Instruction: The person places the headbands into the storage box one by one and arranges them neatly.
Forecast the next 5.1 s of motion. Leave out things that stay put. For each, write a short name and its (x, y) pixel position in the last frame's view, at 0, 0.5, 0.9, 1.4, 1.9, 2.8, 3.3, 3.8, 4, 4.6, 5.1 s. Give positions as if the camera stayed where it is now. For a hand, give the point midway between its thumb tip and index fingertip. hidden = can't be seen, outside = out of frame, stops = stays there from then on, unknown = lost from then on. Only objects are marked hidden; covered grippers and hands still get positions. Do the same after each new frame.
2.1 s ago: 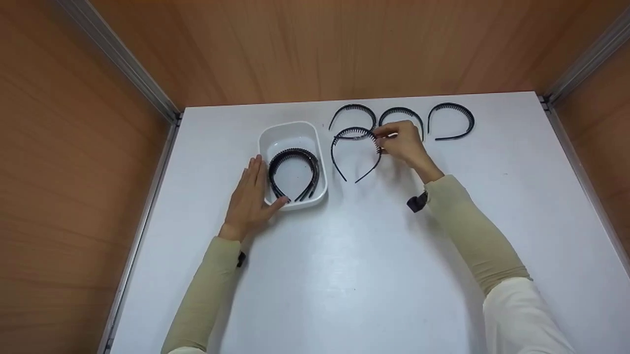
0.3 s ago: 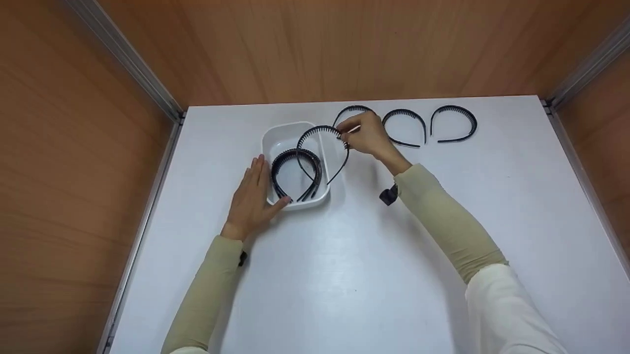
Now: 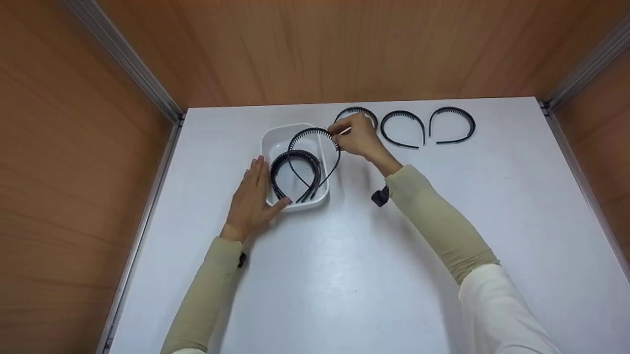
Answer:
black toothed headband: hidden (304, 132) (299, 135) (295, 141) (293, 148) stops

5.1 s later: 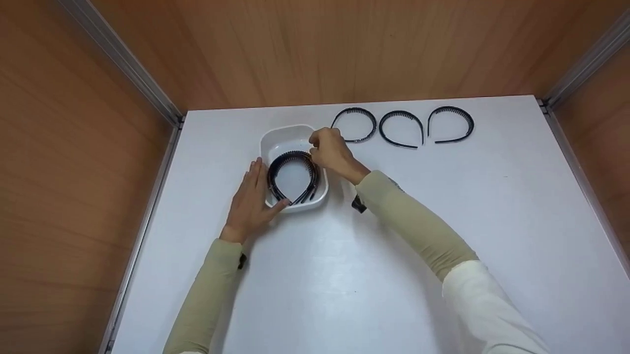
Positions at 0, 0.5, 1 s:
right hand: (306, 146) (319, 142) (336, 138)

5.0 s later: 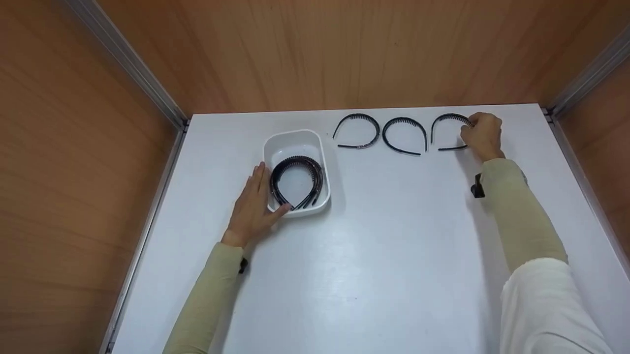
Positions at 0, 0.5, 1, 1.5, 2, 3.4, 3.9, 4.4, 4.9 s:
black toothed headband: (453, 116) (453, 116) (454, 117) (453, 121) (452, 125) (454, 125) (453, 122) (449, 122) (442, 122)
right hand: (462, 123) (466, 136) (470, 135) (474, 137) (470, 141) (474, 142) (474, 139) (469, 140) (462, 140)

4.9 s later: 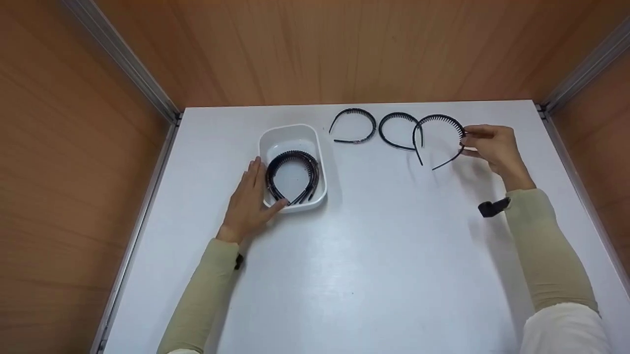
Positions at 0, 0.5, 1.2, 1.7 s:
black toothed headband: (439, 117) (431, 117) (416, 120) (404, 122)
right hand: (459, 135) (451, 135) (434, 138) (425, 138)

